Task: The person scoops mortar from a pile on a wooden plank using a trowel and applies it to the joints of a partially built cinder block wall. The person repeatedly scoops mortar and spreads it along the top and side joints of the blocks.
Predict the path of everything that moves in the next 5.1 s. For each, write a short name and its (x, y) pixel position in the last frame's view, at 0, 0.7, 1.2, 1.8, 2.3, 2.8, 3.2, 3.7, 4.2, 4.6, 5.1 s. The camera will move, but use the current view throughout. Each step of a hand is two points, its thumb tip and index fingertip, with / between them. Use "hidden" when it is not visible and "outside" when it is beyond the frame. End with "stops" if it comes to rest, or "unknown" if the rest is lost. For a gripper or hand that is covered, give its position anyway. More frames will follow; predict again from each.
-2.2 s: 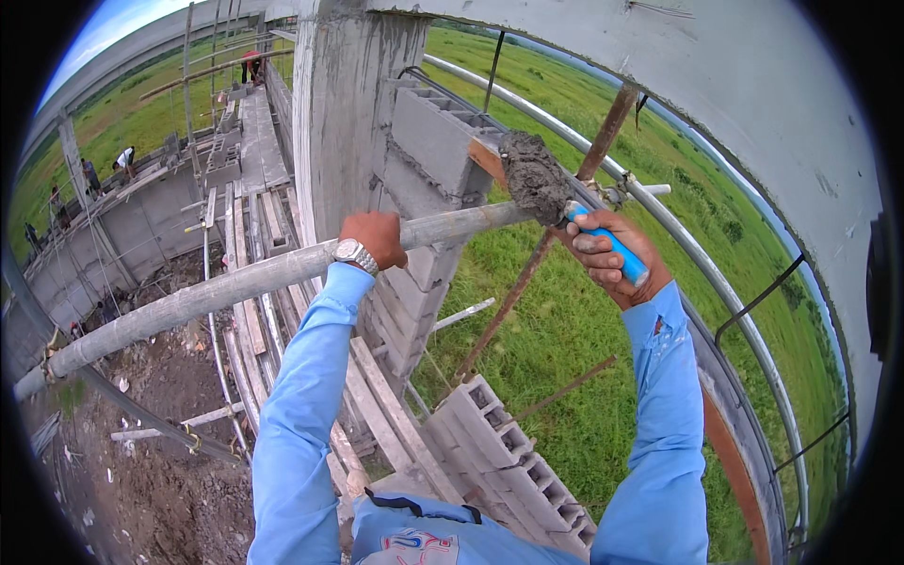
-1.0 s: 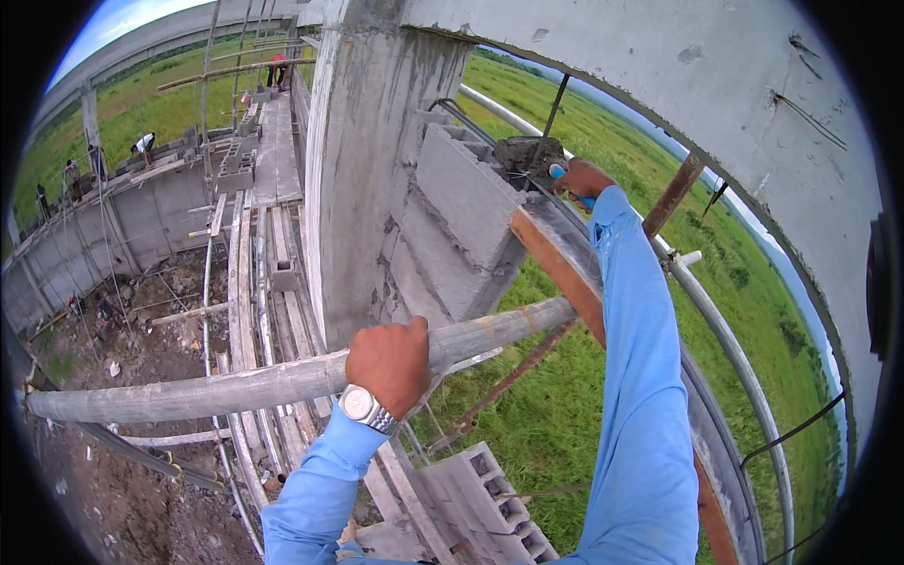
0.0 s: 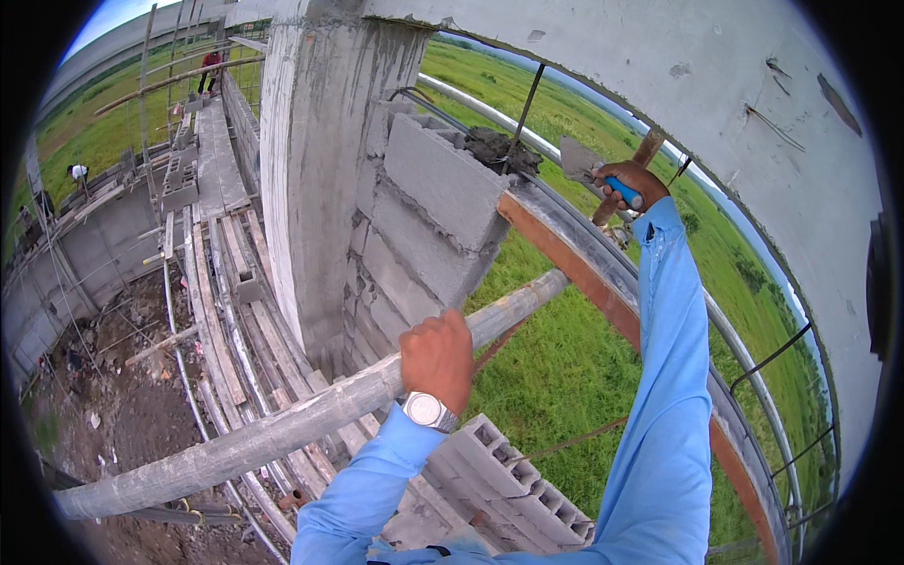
blue-handled masonry trowel: (588, 169) (530, 136) (529, 134) (561, 165) (533, 149) (543, 158) (520, 129) (554, 150) (550, 154) (547, 148) (524, 142)
left hand: (444, 339)/(445, 335) (442, 346)/(442, 339) (439, 358)/(437, 337) (441, 345)/(441, 338) stops
right hand: (594, 171)/(596, 182) (532, 147)/(535, 151) (540, 166)/(548, 159) (580, 172)/(594, 180) (551, 167)/(557, 161) (565, 178)/(567, 167) (550, 155)/(546, 143) (592, 173)/(587, 154) (578, 177)/(580, 164) (568, 164)/(576, 160) (551, 153)/(553, 144)

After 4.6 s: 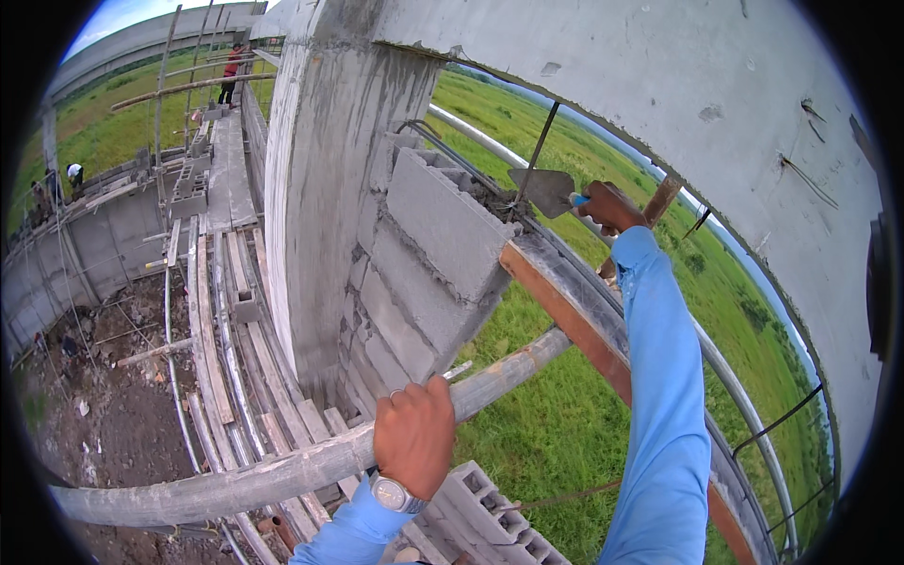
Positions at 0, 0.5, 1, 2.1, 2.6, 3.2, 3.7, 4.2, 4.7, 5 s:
blue-handled masonry trowel: (557, 194) (533, 186) (549, 196) (574, 229) (528, 184) (569, 188) (565, 184) (569, 177) (583, 204) (577, 227)
right hand: (578, 212)/(587, 207) (561, 199)/(564, 189) (578, 207)/(582, 193) (589, 220)/(603, 233) (556, 197)/(564, 191) (611, 209)/(606, 190) (605, 205)/(598, 183) (600, 200)/(600, 187) (611, 216)/(616, 196) (603, 234)/(608, 221)

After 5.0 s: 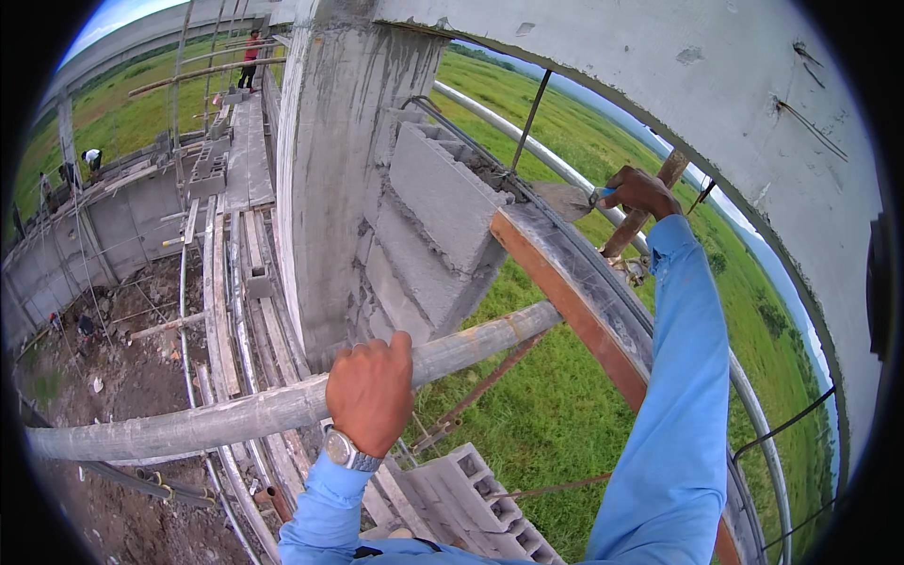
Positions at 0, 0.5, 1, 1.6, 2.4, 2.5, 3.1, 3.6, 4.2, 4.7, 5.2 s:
blue-handled masonry trowel: (576, 201) (577, 197) (583, 203) (579, 263) (544, 229) (558, 245) outside outside outside outside outside
left hand: (400, 387)/(391, 358) (396, 386)/(388, 359) (396, 383)/(387, 358) (404, 372)/(402, 360) (414, 373)/(410, 358) (411, 371)/(408, 357) (408, 318)/(398, 262) (396, 288)/(385, 231) (431, 316)/(454, 273) (356, 516)/(372, 502) (355, 523)/(378, 513)
right hand: (603, 208)/(610, 196) (607, 201)/(613, 183) (613, 212)/(621, 194) (612, 263)/(637, 274) (571, 226)/(596, 221) (590, 261)/(623, 260) outside outside outside outside outside

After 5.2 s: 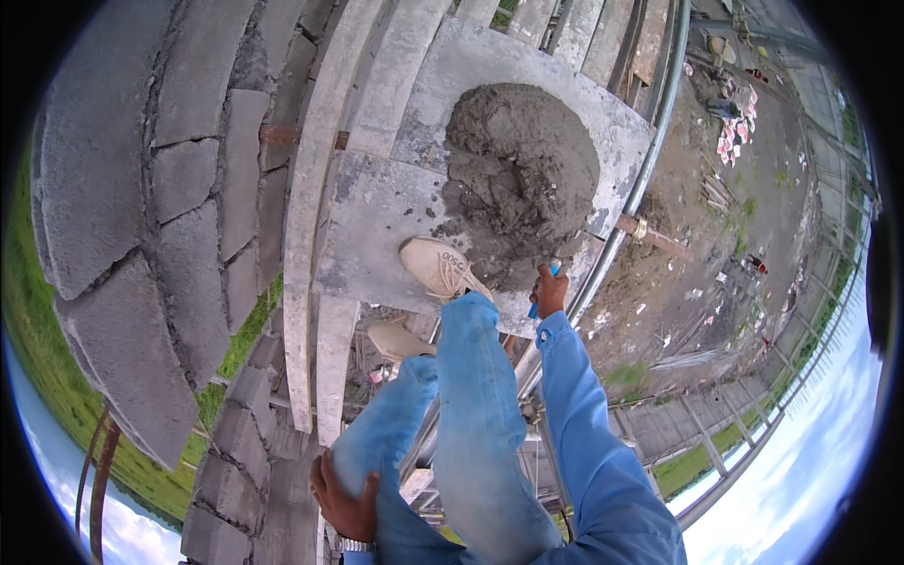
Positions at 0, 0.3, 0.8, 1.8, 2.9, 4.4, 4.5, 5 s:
blue-handled masonry trowel: (551, 260) (561, 229) (570, 216) (580, 245) hidden hidden hidden hidden
left hand: (375, 475)/(325, 451) (372, 475)/(323, 447) (365, 467)/(317, 440) (331, 480)/(290, 461) unknown
right hand: (539, 264)/(542, 274) (549, 236)/(553, 245) (552, 252)/(563, 249) (568, 264)/(577, 266) unknown

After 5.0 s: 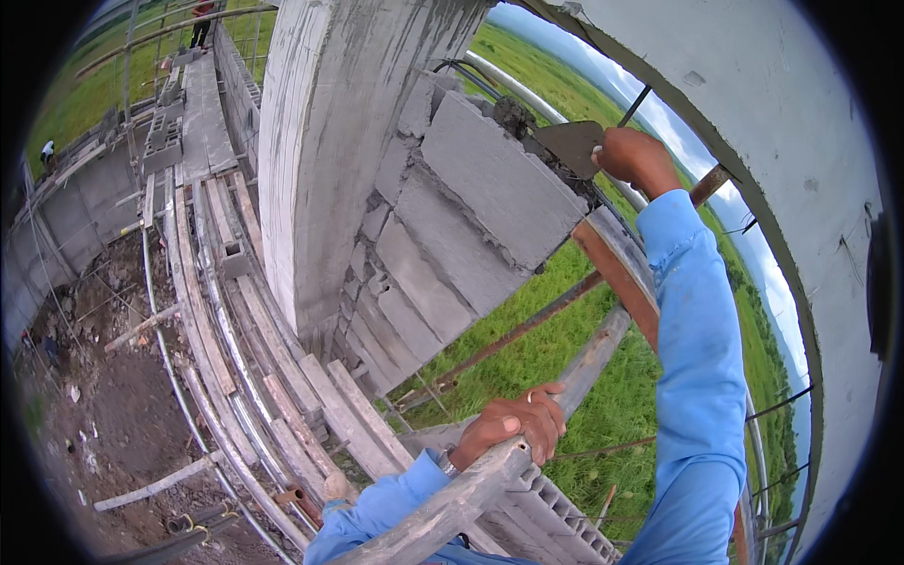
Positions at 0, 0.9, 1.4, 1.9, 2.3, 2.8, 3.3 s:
blue-handled masonry trowel: (579, 147) (563, 92) (580, 107) (588, 109) (547, 93) (562, 101) (592, 123)
right hand: (592, 151)/(608, 153) (584, 101)/(593, 98) (607, 106)/(612, 102) (618, 111)/(620, 114) (582, 113)/(584, 118) (601, 121)/(603, 126) (630, 142)/(632, 145)

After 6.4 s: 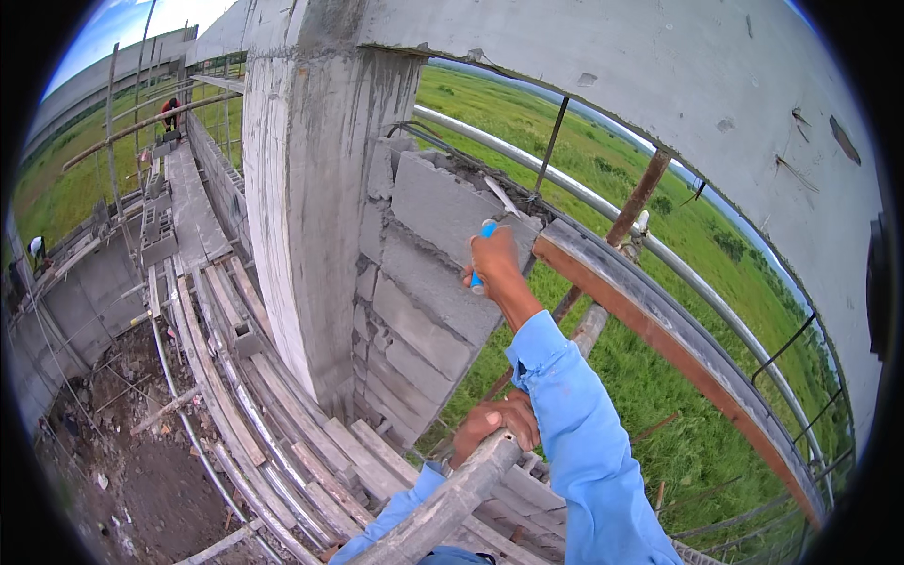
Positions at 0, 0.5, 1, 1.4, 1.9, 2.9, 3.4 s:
blue-handled masonry trowel: (499, 206) (502, 182) (492, 191) (476, 179) (484, 193) (639, 319) outside
left hand: (495, 416)/(526, 448) (501, 412)/(529, 449) (503, 413)/(528, 448) (505, 415)/(533, 449) (500, 413)/(532, 450) (469, 406)/(493, 446) (405, 306)/(416, 324)
right hand: (474, 236)/(491, 234) (510, 223)/(521, 210) (484, 231)/(497, 222) (463, 217)/(477, 208) (476, 217)/(475, 220) (640, 350)/(631, 331) outside

